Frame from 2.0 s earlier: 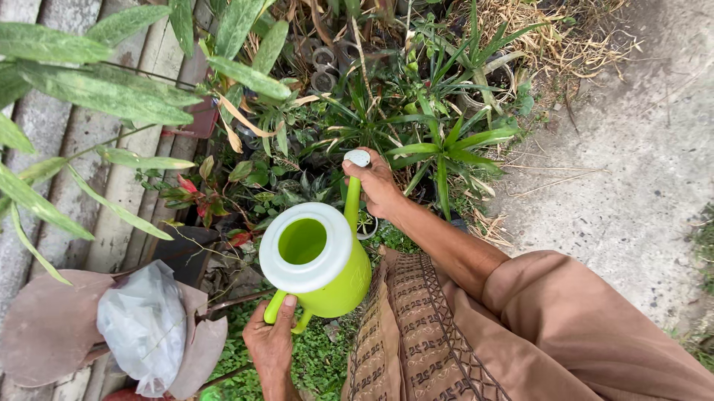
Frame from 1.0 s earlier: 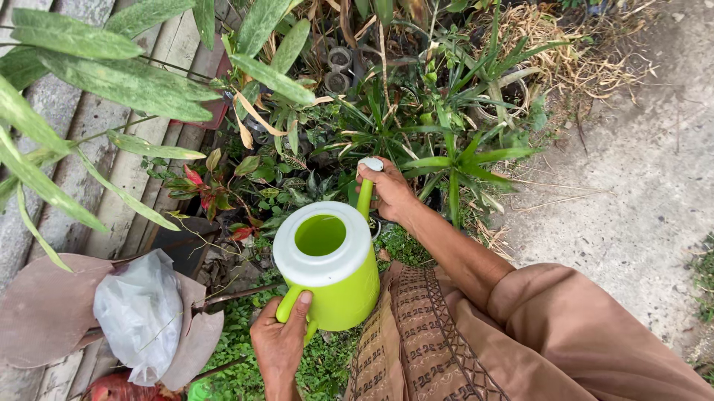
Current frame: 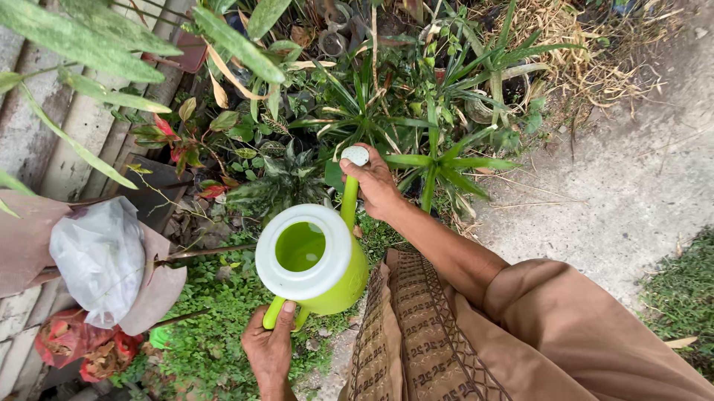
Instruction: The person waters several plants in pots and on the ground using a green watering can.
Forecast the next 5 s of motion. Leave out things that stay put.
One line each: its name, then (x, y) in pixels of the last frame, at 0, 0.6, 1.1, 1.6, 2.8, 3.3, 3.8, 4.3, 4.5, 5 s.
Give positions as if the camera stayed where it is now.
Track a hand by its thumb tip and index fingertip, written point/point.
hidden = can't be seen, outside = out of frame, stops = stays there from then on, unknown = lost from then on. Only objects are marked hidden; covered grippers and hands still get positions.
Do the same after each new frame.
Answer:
green watering can with white top: (312, 261) (300, 277) (306, 270) (331, 254) (293, 268) (307, 248) (300, 256) (293, 263) (300, 255) (317, 231)
left hand: (288, 306)/(289, 308) (278, 319)/(279, 320) (282, 312)/(283, 319) (316, 294)/(317, 304) (268, 308)/(270, 314) (285, 286)/(285, 297) (273, 298)/(276, 302) (265, 301)/(268, 308) (272, 291)/(273, 297) (298, 265)/(296, 278)
right hand: (343, 163)/(352, 147) (331, 180)/(341, 160) (341, 163)/(346, 156) (350, 142)/(353, 137) (326, 157)/(330, 151) (338, 137)/(341, 135) (329, 149)/(336, 138) (327, 154)/(334, 145) (335, 143)/(340, 138) (348, 122)/(352, 123)

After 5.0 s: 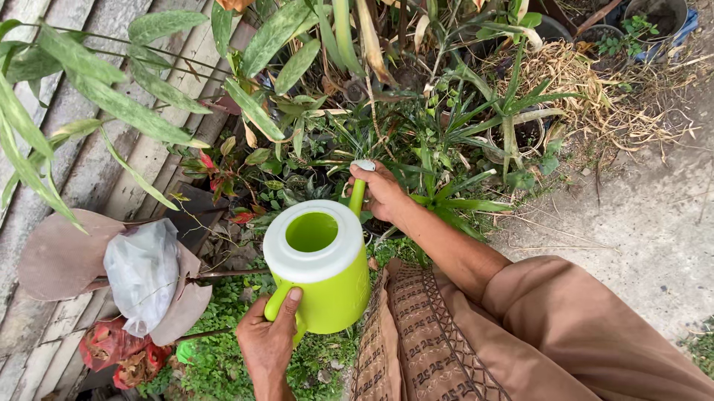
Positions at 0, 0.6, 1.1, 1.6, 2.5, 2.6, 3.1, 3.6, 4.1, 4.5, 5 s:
green watering can with white top: (317, 264) (321, 274) (320, 275) (330, 254) (318, 270) (316, 271) (308, 272) (317, 253) (309, 256) (278, 269) (279, 268)
left hand: (295, 294)/(294, 305) (294, 310)/(296, 315) (293, 309)/(294, 312) (306, 283)/(305, 291) (288, 305)/(290, 309) (286, 307)/(289, 311) (279, 305)/(280, 312) (289, 289)/(289, 296) (275, 297)/(275, 298) (245, 300)/(245, 301) (244, 301)/(245, 302)
right hand: (353, 168)/(358, 167) (352, 180)/(359, 172) (356, 179)/(364, 172) (366, 160)/(371, 158) (352, 176)/(362, 166) (351, 178)/(361, 168) (350, 176)/(359, 170) (356, 162)/(363, 158) (353, 170)/(364, 158) (332, 188)/(347, 174) (327, 181)/(341, 171)

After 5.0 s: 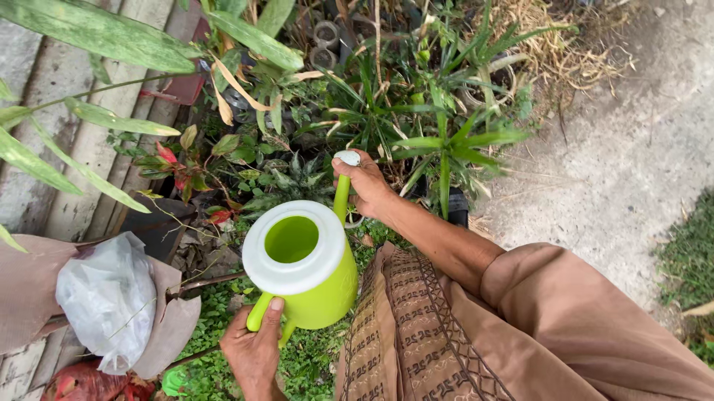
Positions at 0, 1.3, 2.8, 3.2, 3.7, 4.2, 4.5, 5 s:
green watering can with white top: (301, 263) (325, 253) (337, 234) (332, 248) (331, 257) (339, 235) (350, 235) (375, 255)
left hand: (274, 305)/(273, 307) (304, 295)/(305, 299) (320, 268)/(321, 280) (310, 289)/(310, 294) (307, 296)/(309, 300) (322, 270)/(320, 277) (334, 283)/(335, 293) (364, 323)/(362, 325)
right hand: (334, 164)/(342, 155) (345, 151)/(351, 141) (355, 132)/(360, 130) (352, 146)/(358, 138) (352, 153)/(358, 147) (352, 136)/(356, 135) (352, 135)/(354, 131) (366, 153)/(365, 139)

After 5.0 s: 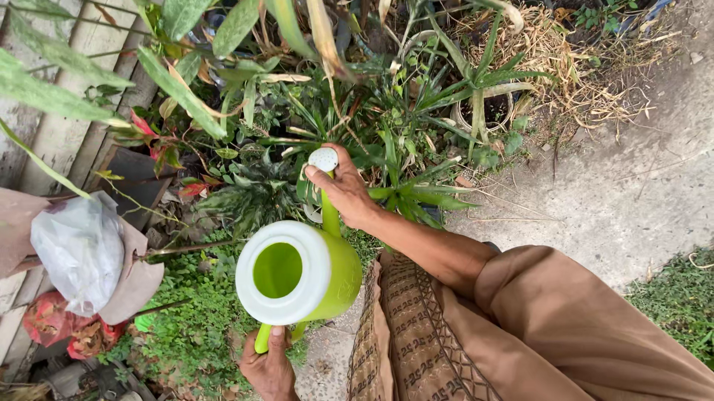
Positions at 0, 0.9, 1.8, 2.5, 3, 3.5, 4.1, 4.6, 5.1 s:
green watering can with white top: (299, 272) (338, 313) (388, 239) (377, 223) (373, 250) (363, 250) (359, 226) (358, 221) (362, 238)
left hand: (277, 328)/(278, 327) (319, 360)/(320, 357) (375, 279)/(377, 289) (363, 280)/(362, 283) (356, 306)/(356, 309) (344, 300)/(345, 305) (344, 263)/(345, 273) (340, 274)/(339, 277) (339, 290)/(338, 291)
right hand: (310, 172)/(318, 151) (350, 211)/(355, 185) (385, 129)/(389, 125) (380, 111)/(382, 97) (375, 136)/(380, 120) (374, 137)/(378, 126) (368, 117)/(374, 112) (362, 105)/(366, 92) (373, 117)/(377, 103)

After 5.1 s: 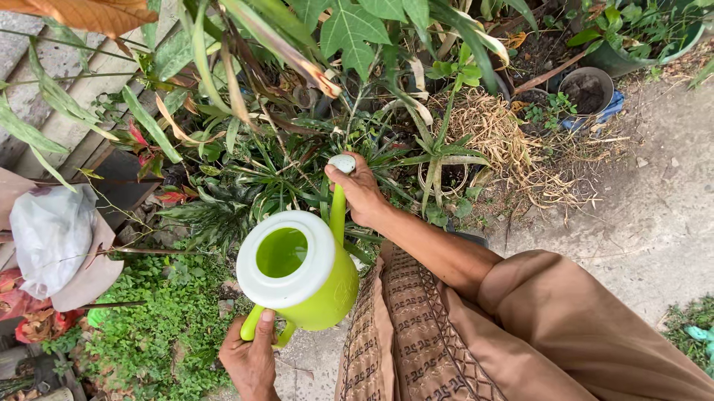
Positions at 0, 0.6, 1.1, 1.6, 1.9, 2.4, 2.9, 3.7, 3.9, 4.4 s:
green watering can with white top: (298, 270) (287, 258) (274, 240) (275, 233) (280, 242) (276, 246) (273, 224) (285, 227) (293, 236) (288, 248)
left hand: (266, 313)/(267, 314) (255, 288)/(256, 297) (238, 257)/(238, 268) (235, 277)/(237, 280) (238, 293)/(239, 291) (231, 280)/(231, 281) (227, 241)/(227, 248) (244, 261)/(244, 263) (252, 271)/(252, 270) (248, 275)/(249, 275)
right hand: (328, 167)/(337, 155) (326, 161)/(335, 160) (314, 152)/(317, 156) (315, 135)/(325, 124) (320, 139)/(330, 122) (318, 146)/(328, 137) (312, 139)/(321, 141) (328, 134)/(338, 124) (336, 137)/(346, 125) (335, 146)/(343, 142)

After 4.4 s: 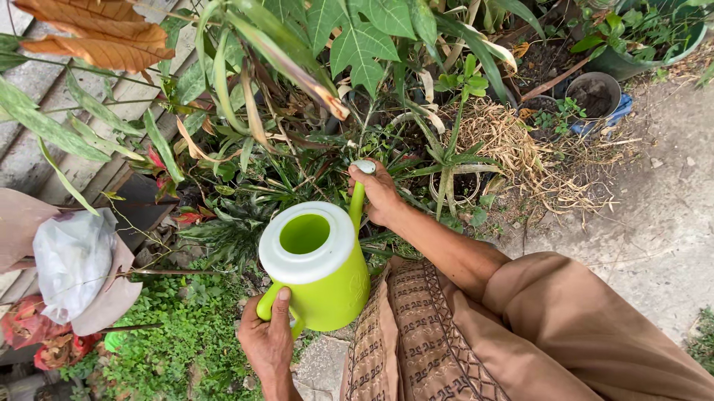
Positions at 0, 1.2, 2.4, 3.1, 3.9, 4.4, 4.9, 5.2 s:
green watering can with white top: (315, 265) (307, 242) (304, 241) (311, 239) (309, 252) (305, 248) (310, 238) (310, 248)
left hand: (282, 293)/(282, 292) (272, 274)/(271, 277) (275, 253)/(270, 262) (278, 266)/(276, 270) (275, 275)/(273, 281) (277, 258)/(274, 268) (277, 264)/(275, 271) (276, 276)/(275, 279)
right hand: (351, 168)/(357, 163) (338, 157)/(346, 149) (337, 160)/(343, 162) (341, 156)/(349, 150) (342, 164)/(348, 161) (336, 168)/(342, 171) (342, 156)/(348, 151) (344, 161)/(351, 155)

